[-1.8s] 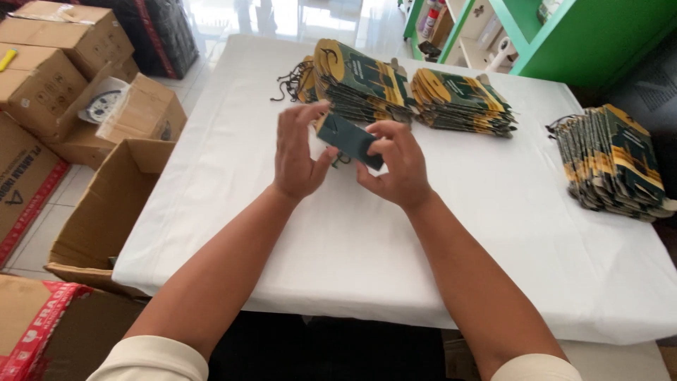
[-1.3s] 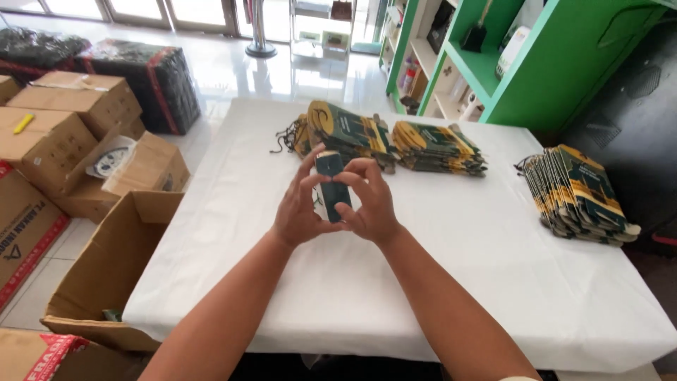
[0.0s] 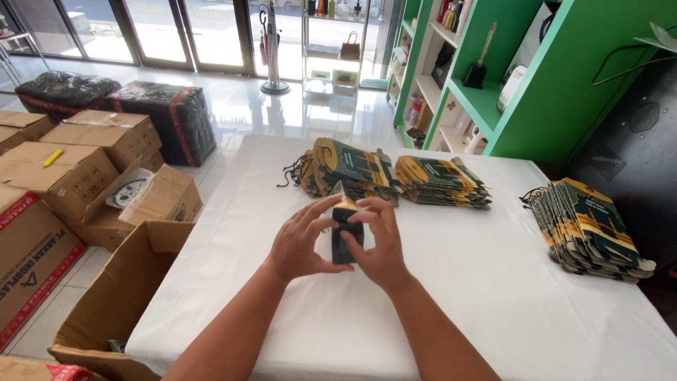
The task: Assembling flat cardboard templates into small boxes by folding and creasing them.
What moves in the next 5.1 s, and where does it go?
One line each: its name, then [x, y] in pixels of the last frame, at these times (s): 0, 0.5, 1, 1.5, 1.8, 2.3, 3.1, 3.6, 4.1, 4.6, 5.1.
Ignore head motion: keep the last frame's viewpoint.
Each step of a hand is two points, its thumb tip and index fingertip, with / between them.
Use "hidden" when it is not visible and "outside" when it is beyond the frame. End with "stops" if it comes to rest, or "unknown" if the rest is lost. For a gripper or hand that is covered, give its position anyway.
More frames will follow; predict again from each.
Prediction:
green and gold cardboard gift box: [346, 231] [346, 225] [344, 221] [337, 223] [341, 224] [343, 226] [346, 187] [337, 218] [340, 218] [344, 224] [341, 217]
left hand: [356, 270]/[339, 225] [358, 262]/[339, 220] [360, 256]/[336, 218] [338, 233]/[326, 207] [348, 251]/[332, 207] [344, 241]/[333, 212] [330, 213]/[317, 193] [334, 225]/[318, 193] [351, 243]/[324, 188] [355, 254]/[337, 196] [355, 247]/[330, 190]
right hand: [343, 231]/[350, 220] [352, 229]/[363, 195] [327, 253]/[359, 194] [342, 238]/[359, 196] [339, 244]/[354, 202] [348, 236]/[354, 215] [366, 202]/[379, 196] [358, 216]/[365, 200] [386, 200]/[384, 198] [364, 226]/[355, 218] [367, 216]/[370, 211]

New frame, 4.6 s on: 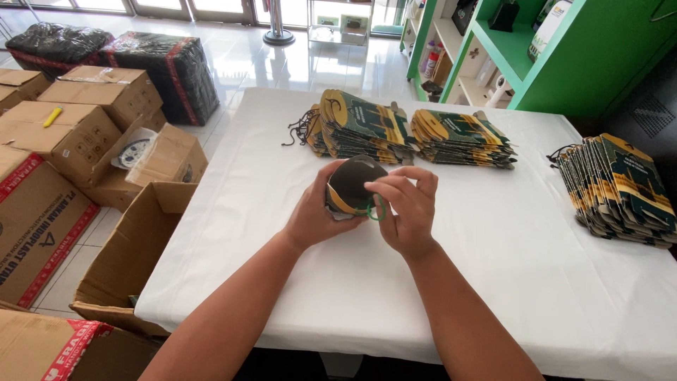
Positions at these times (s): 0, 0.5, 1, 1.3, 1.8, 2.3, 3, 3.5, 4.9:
left hand: [365, 222]/[346, 159] [365, 214]/[337, 153] [366, 216]/[344, 155] [360, 200]/[314, 142] [347, 187]/[345, 158] [338, 181]/[336, 164] [341, 183]/[331, 171] [337, 184]/[329, 168] [351, 187]/[356, 175]
right hand: [376, 193]/[365, 184] [380, 182]/[382, 175] [388, 185]/[392, 172] [379, 178]/[379, 171] [370, 178]/[371, 158] [374, 177]/[375, 162] [374, 182]/[383, 166] [370, 184]/[378, 155] [373, 193]/[377, 171]

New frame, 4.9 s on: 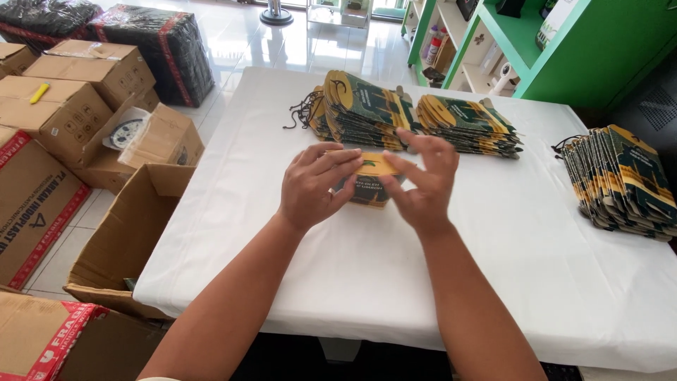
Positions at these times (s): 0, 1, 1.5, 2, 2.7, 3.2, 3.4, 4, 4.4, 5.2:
green and gold cardboard gift box: [365, 179] [107, 132] hidden hidden hidden hidden hidden hidden hidden hidden
green and gold cardboard gift box: [465, 114] [465, 114] [465, 114] [467, 117] [468, 94] [358, 156] [366, 160] [367, 169] [370, 177] [366, 176]
left hand: [357, 173]/[363, 161] [97, 148]/[65, 152] [170, 142]/[162, 131] [368, 198]/[368, 176] [359, 173]/[357, 156] [334, 148]/[335, 147] [355, 167]/[348, 140] [382, 188]/[346, 131] [368, 203]/[352, 166] [340, 157]/[349, 146]
right hand: [380, 179]/[384, 157] [386, 182]/[386, 157] [353, 200]/[353, 194] [447, 133]/[454, 112] [487, 109]/[480, 108] [371, 170]/[378, 157] [377, 174]/[388, 145] [382, 181]/[417, 136] [385, 179]/[382, 159] [409, 185]/[389, 158]

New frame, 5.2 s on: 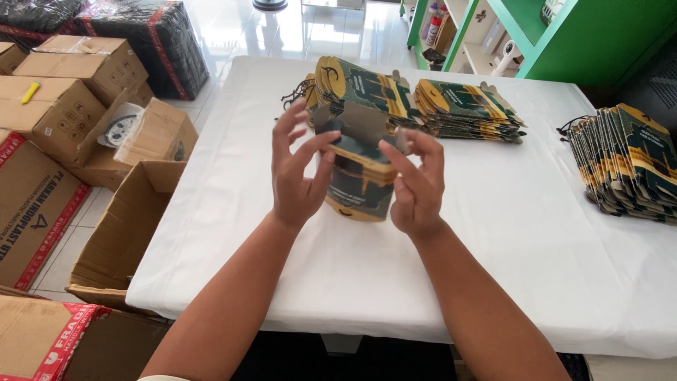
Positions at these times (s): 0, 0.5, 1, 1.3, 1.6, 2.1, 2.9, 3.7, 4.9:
green and gold cardboard gift box: [360, 167] [362, 172] [361, 172] [362, 171] [360, 172] [366, 159] [374, 161] [353, 152] [367, 150]
left hand: [328, 149]/[337, 137] [355, 196]/[359, 158] [352, 193]/[353, 173] [354, 192]/[355, 176] [356, 192]/[353, 177] [335, 163]/[333, 124] [369, 198]/[370, 168] [359, 185]/[351, 167] [344, 162]/[340, 145]
right hand: [402, 176]/[381, 149] [361, 197]/[381, 163] [363, 188]/[370, 170] [360, 189]/[357, 176] [362, 194]/[371, 178] [407, 155]/[408, 133] [359, 201]/[374, 177] [363, 172]/[368, 170] [397, 168]/[397, 142]

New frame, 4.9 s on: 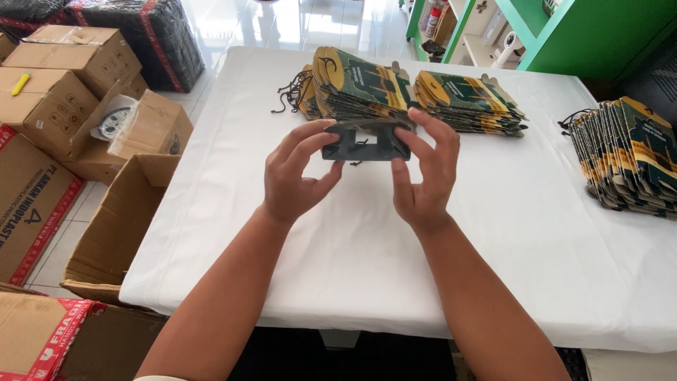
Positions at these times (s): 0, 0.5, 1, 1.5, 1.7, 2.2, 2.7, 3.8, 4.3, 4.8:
green and gold cardboard gift box: [366, 142] [373, 153] [370, 157] [370, 157] [369, 159] [358, 151] [355, 151] [353, 140] [351, 146] [365, 160]
left hand: [342, 154]/[337, 137] [353, 165]/[348, 156] [355, 176]/[336, 173] [355, 176]/[335, 175] [357, 175]/[337, 165] [360, 167]/[356, 150] [358, 165]/[360, 152] [334, 150]/[316, 121] [335, 174]/[328, 112] [373, 205]/[370, 148]
right hand: [396, 161]/[396, 134] [364, 157]/[378, 162] [364, 163]/[377, 169] [365, 164]/[377, 173] [369, 171]/[367, 149] [372, 166]/[365, 146] [365, 159]/[364, 146] [373, 159]/[381, 137] [356, 174]/[369, 144] [382, 164]/[393, 117]

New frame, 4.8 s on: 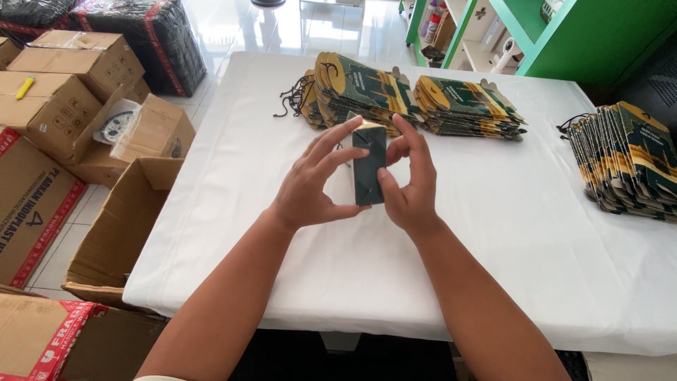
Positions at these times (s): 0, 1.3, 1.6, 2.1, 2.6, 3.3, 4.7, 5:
green and gold cardboard gift box: [367, 163] [367, 158] [365, 152] [363, 157] [363, 162] [353, 113] [364, 168] [368, 175]
left hand: [374, 208]/[371, 152] [381, 204]/[358, 155] [358, 187]/[317, 103] [351, 173]/[345, 133] [355, 177]/[347, 142] [327, 140]/[297, 110] [360, 198]/[354, 140] [362, 201]/[361, 145]
right hand: [383, 168]/[395, 121] [345, 194]/[392, 114] [370, 173]/[393, 116] [374, 181]/[390, 123] [377, 175]/[384, 143] [369, 157]/[418, 121] [406, 174]/[396, 161] [384, 190]/[369, 161]

